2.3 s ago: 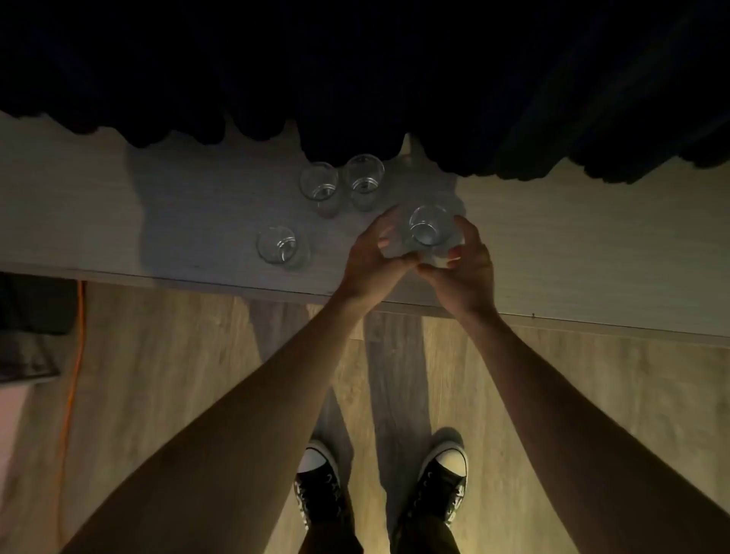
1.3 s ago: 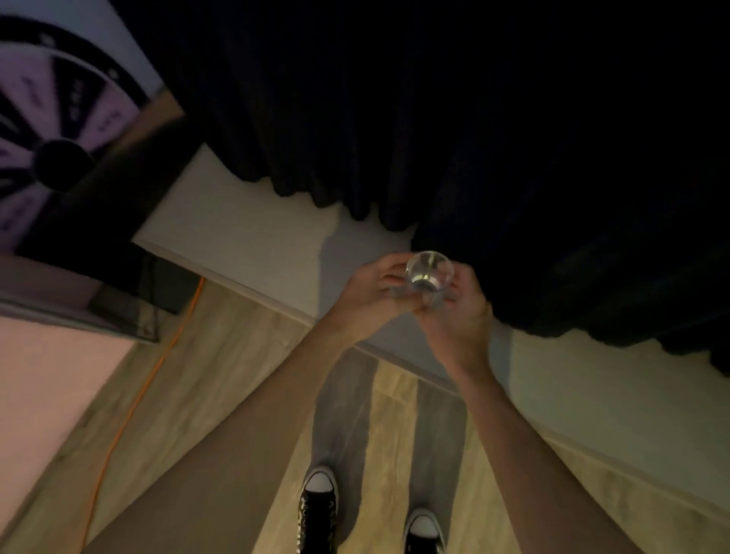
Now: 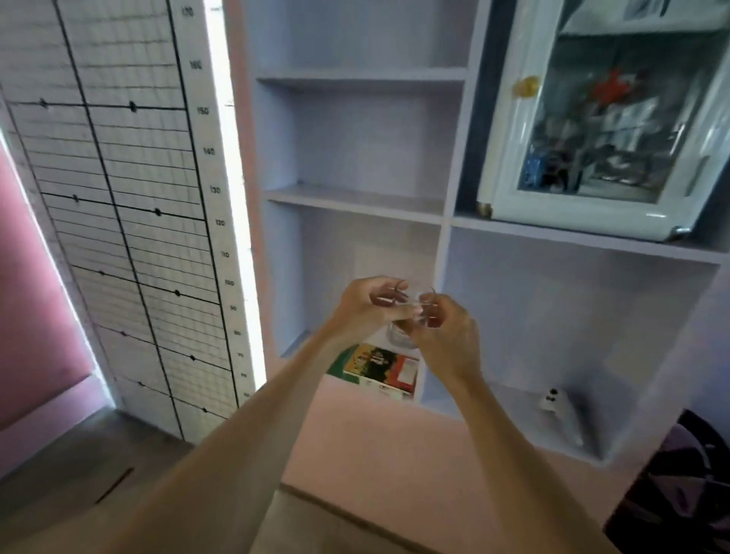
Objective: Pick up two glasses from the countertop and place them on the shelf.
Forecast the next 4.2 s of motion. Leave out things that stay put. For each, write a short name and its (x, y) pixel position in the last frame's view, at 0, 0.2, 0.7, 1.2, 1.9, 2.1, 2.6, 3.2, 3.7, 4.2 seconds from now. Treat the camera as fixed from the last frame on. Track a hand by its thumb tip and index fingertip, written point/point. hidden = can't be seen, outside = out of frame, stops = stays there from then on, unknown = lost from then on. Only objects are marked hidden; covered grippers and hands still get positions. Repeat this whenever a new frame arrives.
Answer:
clear drinking glass: (408, 315) (345, 267) (332, 185) (319, 163) (313, 157) (310, 158) (308, 158) (307, 158) (299, 156) hidden
left hand: (417, 312)/(407, 292) (348, 259)/(343, 244) (337, 173)/(329, 169) (328, 153)/(322, 149) (327, 148)/(321, 153) (321, 139)/(320, 153) (321, 142)/(313, 152) (319, 145)/(312, 155) (311, 150)/(301, 152) (312, 146)/(299, 136)
right hand: (401, 311)/(414, 303) (331, 259)/(360, 242) (318, 174)/(339, 168) (318, 160)/(323, 154) (314, 165)/(316, 157) (310, 164)/(318, 159) (309, 164)/(325, 156) (312, 165)/(321, 161) (307, 167)/(313, 166) (319, 166)/(319, 165)

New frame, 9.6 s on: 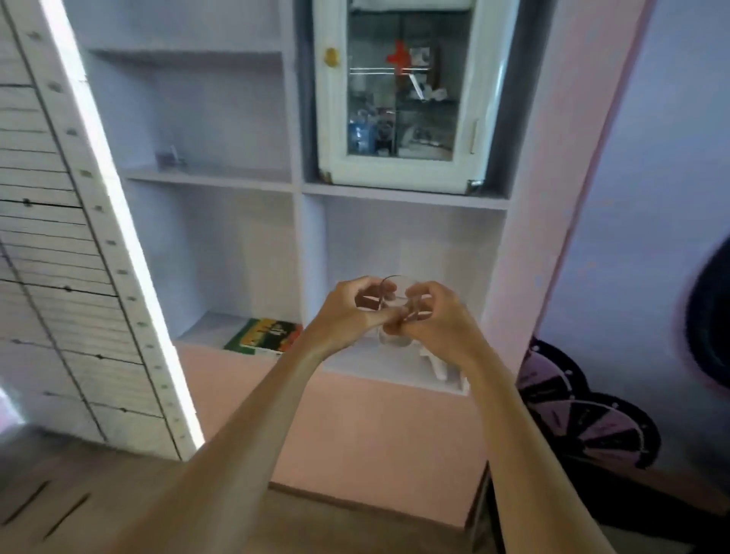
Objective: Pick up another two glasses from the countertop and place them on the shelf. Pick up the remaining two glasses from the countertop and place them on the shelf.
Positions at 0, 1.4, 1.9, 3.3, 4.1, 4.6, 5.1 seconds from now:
clear drinking glass: (397, 310) (188, 136) (198, 142) (198, 145) stops
left hand: (402, 310)/(395, 294) (182, 124)/(180, 125) (160, 101)/(189, 136) (166, 146)/(163, 134) (224, 139)/(230, 132) (429, 305)/(447, 313) outside
right hand: (389, 330)/(407, 299) (179, 134)/(192, 130) (187, 145)/(193, 138) (186, 147)/(201, 135) (232, 143)/(258, 142) (446, 304)/(473, 326) unknown

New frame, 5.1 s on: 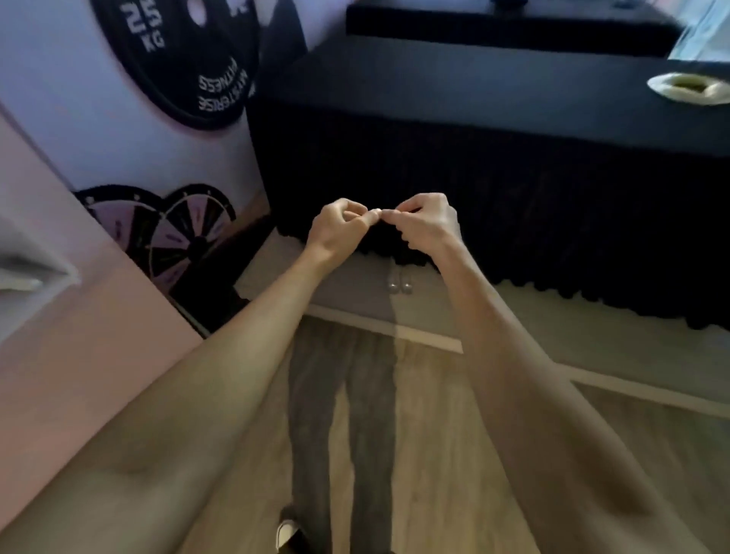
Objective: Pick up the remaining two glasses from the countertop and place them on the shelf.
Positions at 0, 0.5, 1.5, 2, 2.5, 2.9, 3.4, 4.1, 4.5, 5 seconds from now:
clear drinking glass: (394, 281) (394, 281) (394, 281) (391, 278) (363, 263) (283, 213) outside hidden hidden hidden
left hand: (380, 210)/(371, 214) (387, 246)/(377, 248) (390, 286)/(383, 276) (399, 287)/(391, 278) (370, 270)/(360, 263) (293, 219)/(275, 216) outside unknown
right hand: (380, 207)/(393, 216) (395, 249)/(406, 248) (388, 295)/(397, 289) (388, 294)/(395, 288) (361, 274)/(365, 262) (281, 227)/(283, 214) outside unknown

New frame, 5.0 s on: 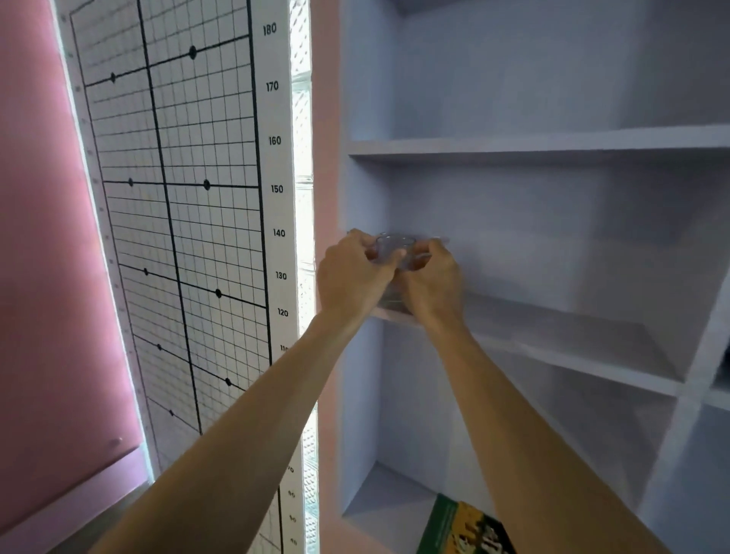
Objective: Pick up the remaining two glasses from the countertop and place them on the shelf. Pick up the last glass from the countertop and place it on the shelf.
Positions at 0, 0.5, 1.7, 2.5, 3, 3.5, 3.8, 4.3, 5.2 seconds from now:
clear drinking glass: (395, 270) (387, 263) (359, 268) hidden hidden hidden hidden hidden hidden
left hand: (403, 246)/(378, 243) (382, 245)/(373, 253) (450, 253)/(438, 259) unknown
right hand: (393, 253)/(407, 253) (388, 251)/(395, 258) (435, 275)/(448, 284) unknown

